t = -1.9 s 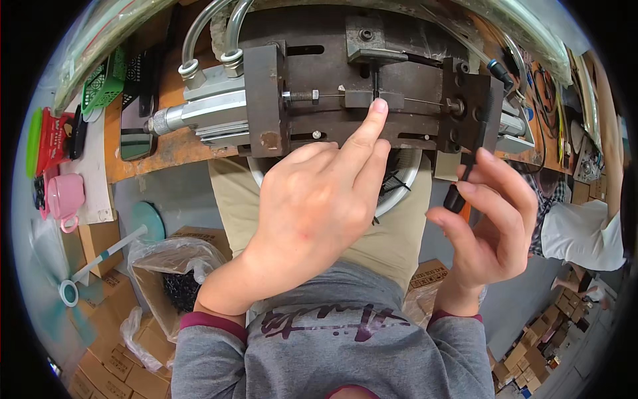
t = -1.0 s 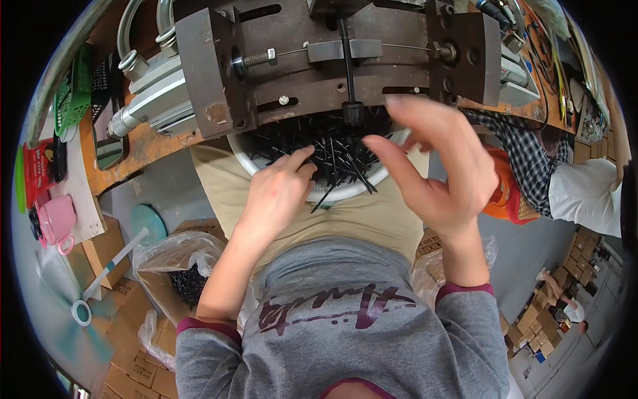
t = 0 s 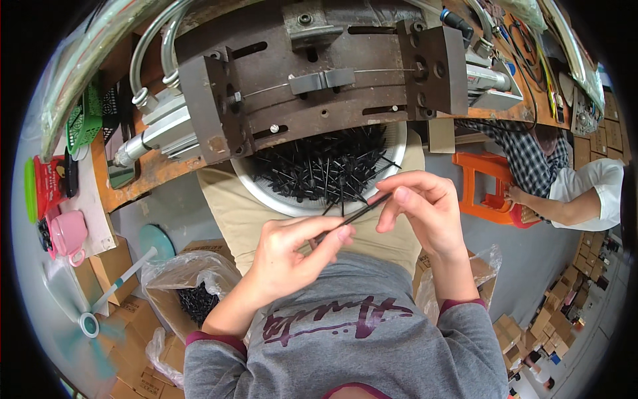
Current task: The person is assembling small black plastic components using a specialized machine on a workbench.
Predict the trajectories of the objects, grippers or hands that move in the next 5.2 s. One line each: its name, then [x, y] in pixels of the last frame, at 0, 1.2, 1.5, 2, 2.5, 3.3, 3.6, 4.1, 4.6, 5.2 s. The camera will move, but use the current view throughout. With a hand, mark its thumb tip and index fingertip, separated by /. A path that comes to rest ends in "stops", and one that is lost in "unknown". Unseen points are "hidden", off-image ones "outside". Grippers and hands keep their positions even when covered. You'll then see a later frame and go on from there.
thin black applicator tip: [384, 199] [429, 154] [426, 165] [371, 202] [356, 211] [353, 205] [359, 201] [356, 186] [333, 169] [368, 177]
black plastic stem with cap: hidden hidden hidden hidden hidden hidden hidden [73, 182] [308, 222] [349, 214]
right hand: [394, 195]/[377, 183] [466, 148]/[436, 135] [456, 153]/[433, 144] [386, 191]/[376, 184] [366, 198]/[358, 194] [366, 188]/[356, 186] [373, 181]/[364, 179] [374, 173]/[365, 164] [348, 141]/[330, 149] [385, 142]/[358, 156]

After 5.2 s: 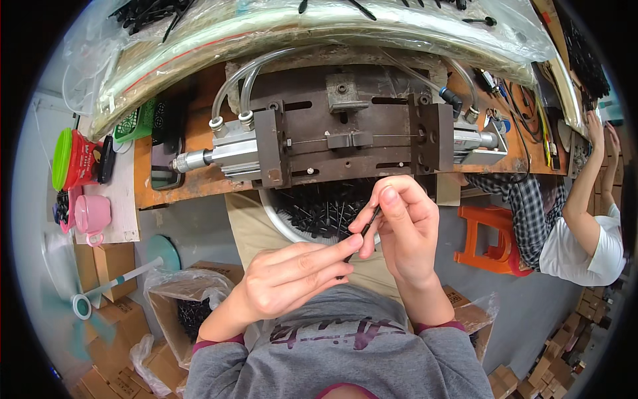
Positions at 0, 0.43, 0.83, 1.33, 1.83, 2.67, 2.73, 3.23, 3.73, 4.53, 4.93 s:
thin black applicator tip: [376, 212] [373, 219] [374, 221] [377, 209] [380, 197] hidden hidden hidden hidden hidden hidden
black plastic stem with cap: [359, 239] [359, 243] [358, 250] [357, 249] [356, 242] [349, 135] [352, 135] [355, 146] hidden hidden hidden
black plastic applicator wand: hidden hidden hidden hidden hidden outside outside outside outside [267, 12] [347, 136]
left hand: [338, 281]/[341, 263] [337, 277]/[339, 260] [341, 278]/[343, 258] [342, 283]/[346, 260] [346, 274]/[350, 252] [355, 194]/[355, 179] [356, 194]/[355, 179] [363, 223]/[360, 202] outside [257, 53]/[246, 27] [350, 215]/[350, 189]
right hand: [389, 188]/[370, 198] [385, 200]/[367, 203] [382, 202]/[366, 208] unknown

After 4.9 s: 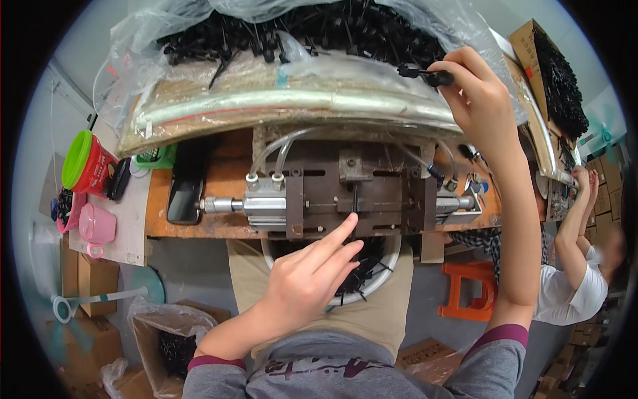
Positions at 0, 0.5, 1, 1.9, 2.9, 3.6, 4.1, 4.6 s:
bunch of black applicator wands: [426, 75] [423, 232] [394, 270] [405, 257] [422, 243] [358, 200] [354, 212] hidden
left hand: [351, 266]/[354, 244] [352, 250]/[357, 235] [375, 298]/[383, 265] [371, 278]/[378, 245] [346, 252]/[355, 234] [334, 314]/[343, 302] [310, 271]/[307, 251] [269, 251]/[254, 229]
right hand: [445, 88]/[439, 70] [417, 209]/[419, 185] [390, 242]/[385, 223] [394, 261]/[402, 242] [387, 272]/[410, 250] [365, 253]/[363, 239] [377, 260]/[381, 247] [337, 281]/[324, 254]

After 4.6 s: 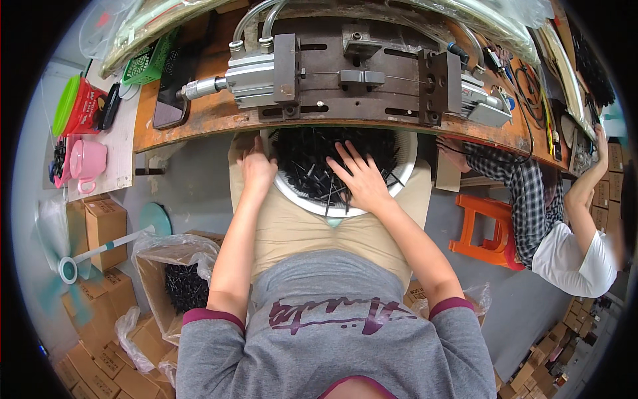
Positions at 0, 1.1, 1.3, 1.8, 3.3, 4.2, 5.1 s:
left hand: [272, 161]/[255, 139] outside outside outside unknown
right hand: [346, 192]/[331, 159] outside [488, 9]/[484, 7] unknown

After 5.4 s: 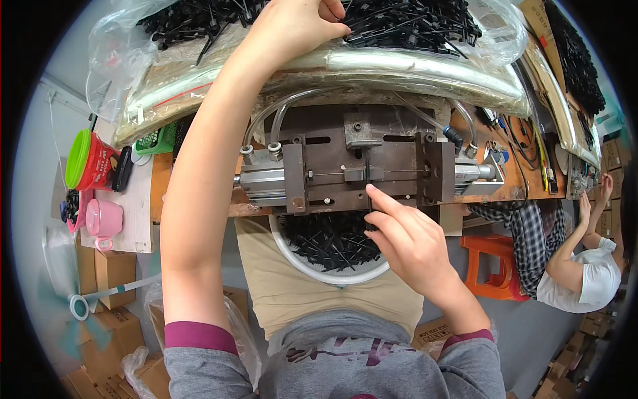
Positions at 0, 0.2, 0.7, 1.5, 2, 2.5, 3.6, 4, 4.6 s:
black plastic applicator wand: hidden hidden [331, 68] [364, 165] [365, 166] hidden hidden hidden hidden
bunch of black applicator wands: hidden hidden hidden hidden outside [383, 150] [410, 196] [432, 189] [418, 183]
left hand: [346, 26]/[334, 15] [327, 16]/[320, 5] [317, 129]/[324, 74] [365, 225]/[366, 211] [364, 224]/[364, 211] [378, 237]/[354, 169] [388, 238]/[383, 214] [363, 232]/[368, 210] [364, 232]/[370, 200]
right hand: [374, 234]/[377, 221] [373, 227]/[370, 215] [369, 227]/[367, 209] [372, 34]/[360, 23] outside [386, 173]/[376, 138] [393, 219]/[394, 191] [422, 192]/[443, 166] [403, 229]/[416, 202]

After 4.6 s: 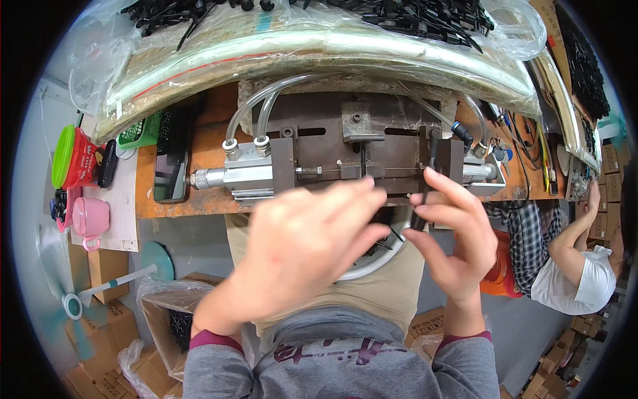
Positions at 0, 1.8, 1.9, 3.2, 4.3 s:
black plastic applicator wand: hidden [393, 4] [403, 8] [365, 176] hidden
left hand: [365, 234]/[373, 201] [364, 224]/[366, 208] [364, 225]/[366, 209] [333, 8]/outside [364, 226]/[365, 211]
right hand: [407, 233]/[423, 206] [401, 25]/[394, 16] [406, 41]/[399, 25] [372, 223]/[379, 206] outside

